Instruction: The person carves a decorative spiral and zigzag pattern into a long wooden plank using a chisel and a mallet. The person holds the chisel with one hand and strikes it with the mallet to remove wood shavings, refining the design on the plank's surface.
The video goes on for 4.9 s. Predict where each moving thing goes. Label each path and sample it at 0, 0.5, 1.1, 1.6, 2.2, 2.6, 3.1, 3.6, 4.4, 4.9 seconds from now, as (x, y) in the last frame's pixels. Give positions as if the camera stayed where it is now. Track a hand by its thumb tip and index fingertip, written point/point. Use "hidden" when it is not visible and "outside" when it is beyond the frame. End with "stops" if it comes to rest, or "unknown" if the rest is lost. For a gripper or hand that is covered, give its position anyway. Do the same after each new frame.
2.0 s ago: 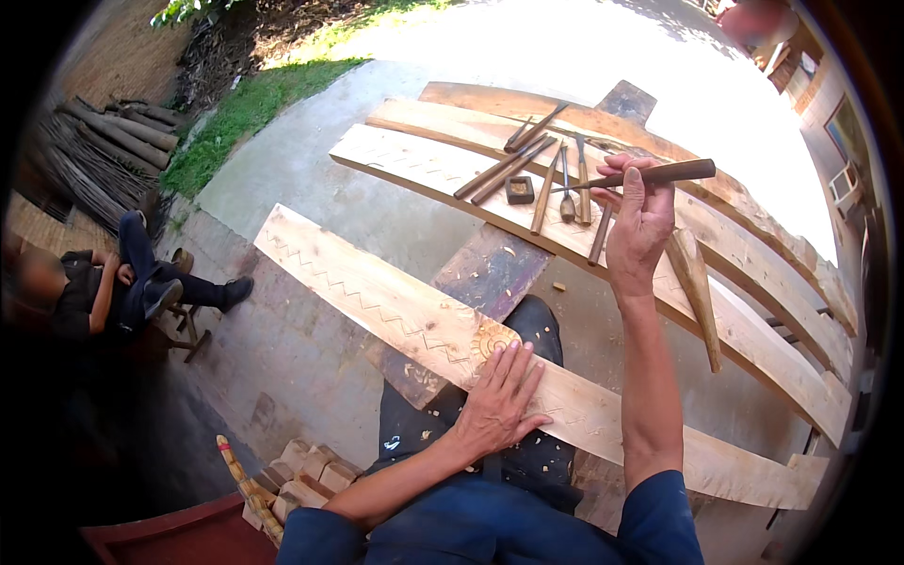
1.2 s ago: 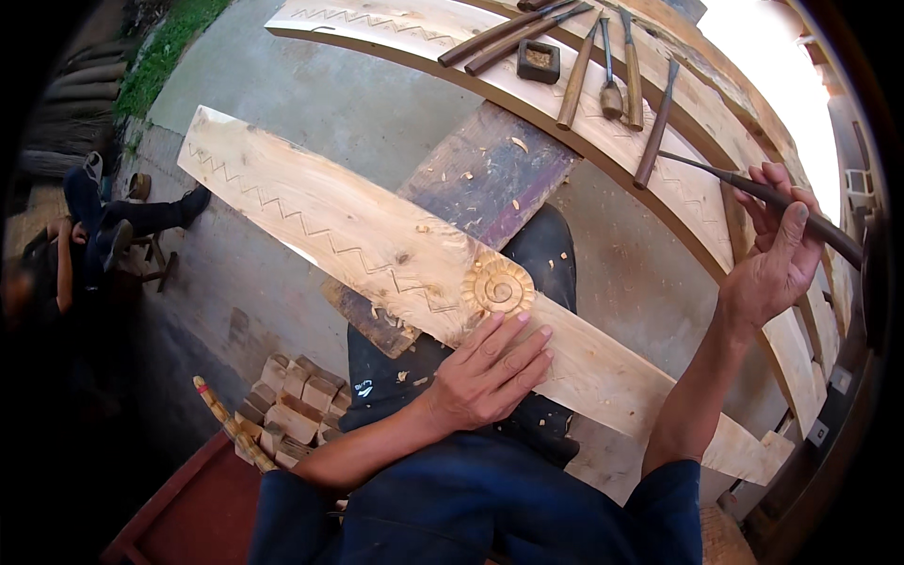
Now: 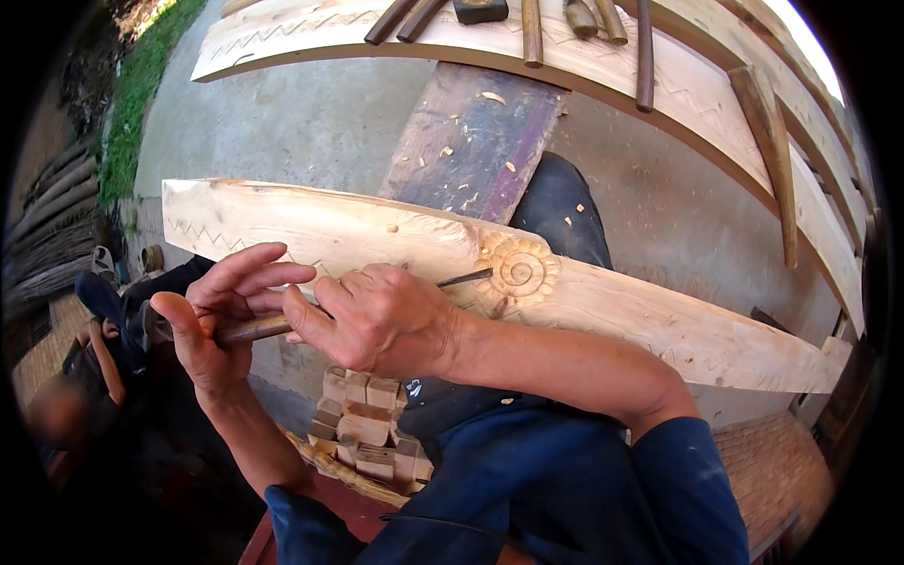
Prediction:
wooden-handled carving chisel: (346, 311) (345, 300) (347, 293) (349, 282) (348, 288) (350, 323) (348, 307) (347, 299) (357, 292) (357, 322)
left hand: (141, 301)/(278, 247) (141, 298)/(278, 256) (137, 286)/(286, 260) (126, 272)/(284, 216) (86, 318)/(241, 207) (107, 365)/(277, 284) (106, 345)/(281, 288) (116, 290)/(275, 278) (170, 250)/(296, 268) (148, 343)/(289, 315)
right hand: (310, 325)/(302, 287) (309, 323)/(301, 280) (306, 310)/(306, 283) (309, 310)/(305, 268) (308, 318)/(303, 270) (316, 334)/(298, 303) (305, 336)/(299, 300) (304, 327)/(295, 290) (323, 317)/(315, 281) (319, 349)/(312, 317)

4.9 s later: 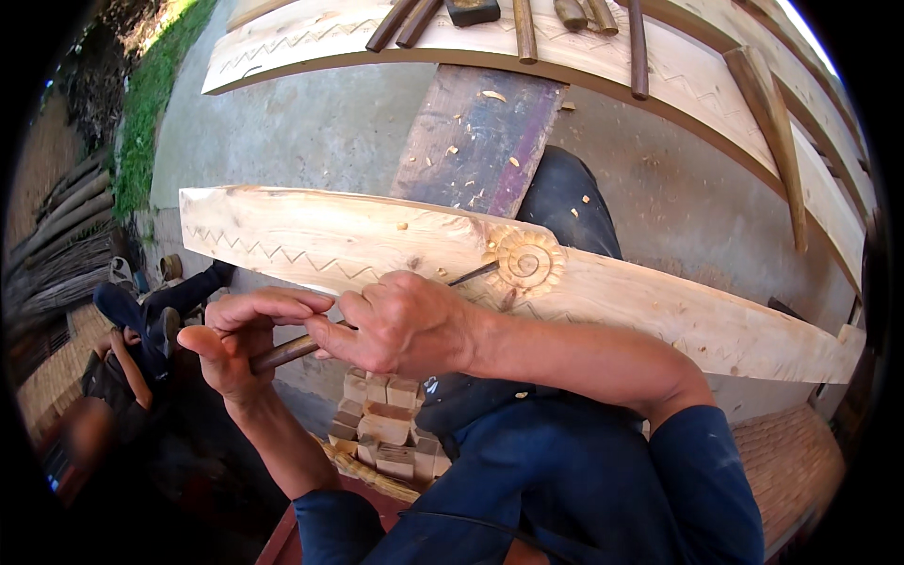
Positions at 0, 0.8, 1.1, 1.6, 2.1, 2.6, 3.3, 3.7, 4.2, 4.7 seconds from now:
wooden-handled carving chisel: (370, 319) (364, 300) (366, 282) (405, 360) (400, 355) (399, 353) (384, 330) (384, 327) (403, 357) (398, 352)
left hand: (169, 343)/(304, 315) (146, 294)/(291, 295) (181, 229)/(300, 255) (260, 432)/(351, 354) (252, 451)/(342, 362) (251, 452)/(343, 359) (194, 403)/(292, 306) (165, 433)/(256, 299) (242, 424)/(336, 345) (246, 442)/(342, 359)
right hand: (334, 346)/(326, 316) (327, 328)/(324, 301) (329, 306)/(318, 270) (377, 384)/(377, 365) (369, 384)/(364, 371) (364, 386)/(369, 371) (351, 366)/(358, 338) (349, 365)/(359, 336) (379, 373)/(365, 359) (371, 373)/(362, 362)

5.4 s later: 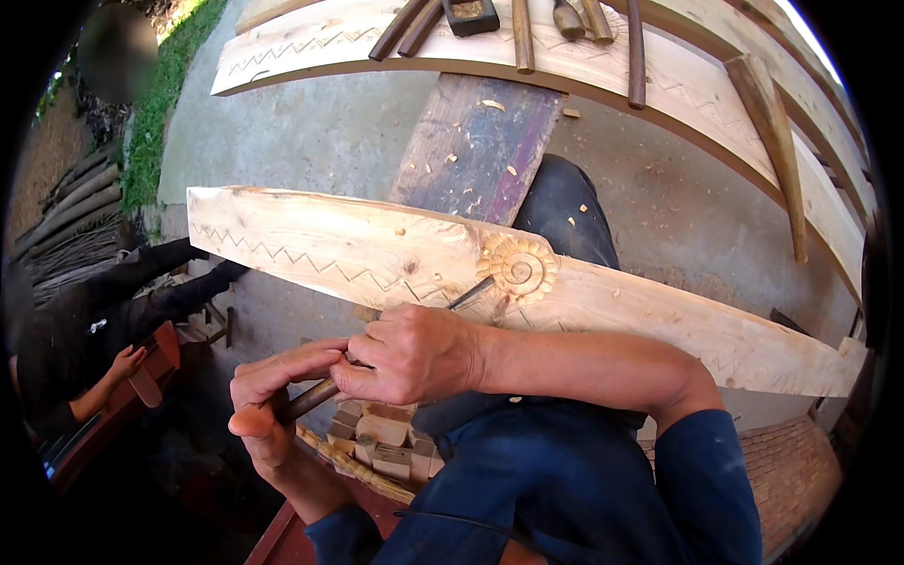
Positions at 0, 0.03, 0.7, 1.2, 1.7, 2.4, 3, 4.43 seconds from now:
wooden-handled carving chisel: (384, 352) (384, 350) (402, 330) (500, 310) (505, 320) (600, 313) (752, 18) (718, 226)
left hand: (228, 439)/(332, 354) (226, 437)/(332, 353) (231, 339)/(317, 271) (437, 300)/(461, 293) (550, 336)/(543, 323) (571, 354)/(563, 336) (402, 328)/(403, 329) (598, 402)/(590, 377)
right hand: (356, 376)/(351, 363) (356, 375)/(350, 362) (392, 340)/(390, 326) (504, 316)/(496, 304) (497, 322)/(485, 307) (578, 315)/(609, 315) (730, 2)/outside (682, 219)/(712, 185)

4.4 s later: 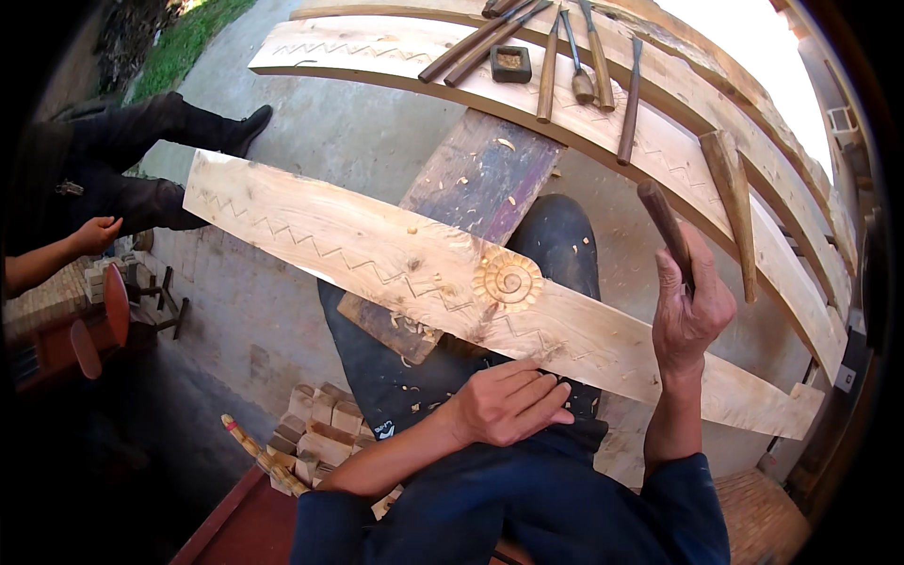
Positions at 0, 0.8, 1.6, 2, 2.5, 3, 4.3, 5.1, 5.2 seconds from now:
wooden-handled carving chisel: (681, 254) (397, 364) (399, 363) (394, 355) (391, 369) (390, 364) (389, 342) (394, 358) (393, 355)
left hand: (568, 411)/(563, 387) (266, 418)/(339, 356) (272, 393)/(346, 359) (193, 395)/(299, 341) (238, 422)/(336, 369) (232, 402)/(335, 358) (180, 418)/(284, 327) (280, 435)/(340, 358) (257, 425)/(335, 357)
right hand: (652, 249)/(678, 223) (368, 393)/(379, 379) (359, 411)/(378, 379) (358, 403)/(386, 371) (359, 416)/(382, 385) (353, 409)/(376, 379) (347, 384)/(375, 357) (352, 403)/(377, 374) (350, 403)/(375, 372)

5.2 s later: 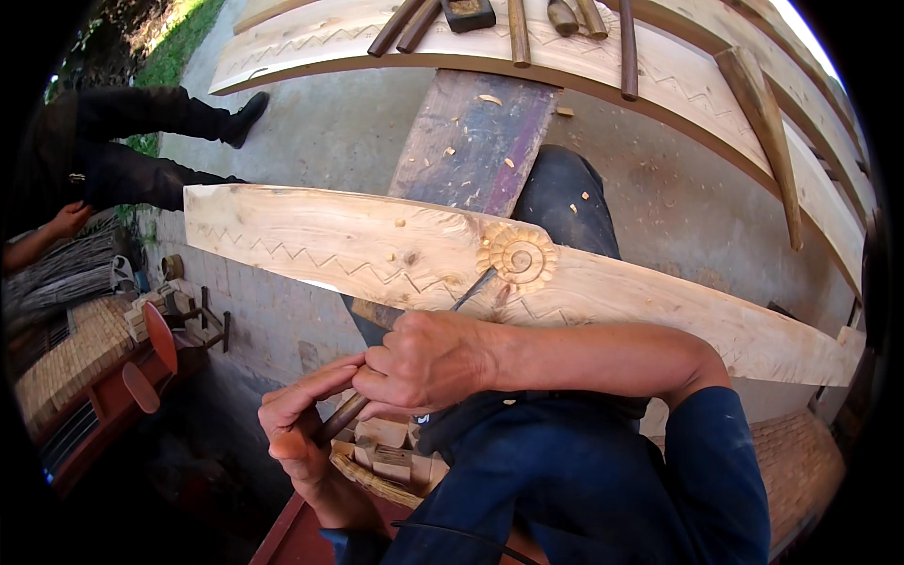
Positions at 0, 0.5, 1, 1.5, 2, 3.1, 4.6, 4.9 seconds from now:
wooden-handled carving chisel: (404, 359) (392, 324) (406, 355) (420, 364) (412, 367) (407, 360) (437, 382) (432, 376)
left hand: (271, 461)/(348, 369) (238, 342)/(318, 307) (253, 412)/(339, 363) (298, 414)/(363, 373) (291, 436)/(359, 379) (288, 427)/(355, 371) (345, 462)/(388, 383) (325, 458)/(378, 380)
right hand: (373, 410)/(392, 375) (356, 370)/(379, 340) (375, 397)/(394, 369) (397, 396)/(410, 384) (386, 418)/(402, 387) (383, 410)/(396, 378) (413, 447)/(424, 399) (404, 444)/(420, 391)

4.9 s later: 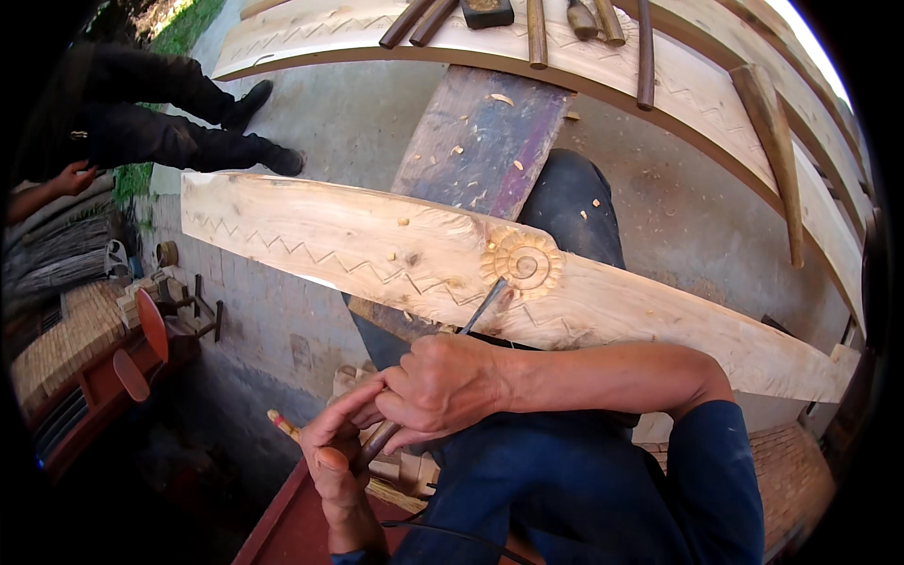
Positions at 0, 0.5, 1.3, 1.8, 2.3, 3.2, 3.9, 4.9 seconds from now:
wooden-handled carving chisel: (428, 380) (428, 377) (429, 369) (428, 385) (424, 383) (427, 362) (421, 360) (586, 378)
left hand: (318, 462)/(373, 381) (317, 449)/(369, 382) (335, 464)/(370, 377) (325, 487)/(373, 391) (306, 499)/(366, 386) (313, 439)/(354, 352) (276, 443)/(351, 363) (456, 354)/(460, 337)
right hand: (397, 447)/(415, 395) (394, 448)/(410, 394) (396, 414)/(419, 387) (400, 448)/(419, 405) (391, 447)/(419, 399) (393, 395)/(416, 374) (390, 419)/(412, 378) (484, 401)/(544, 258)

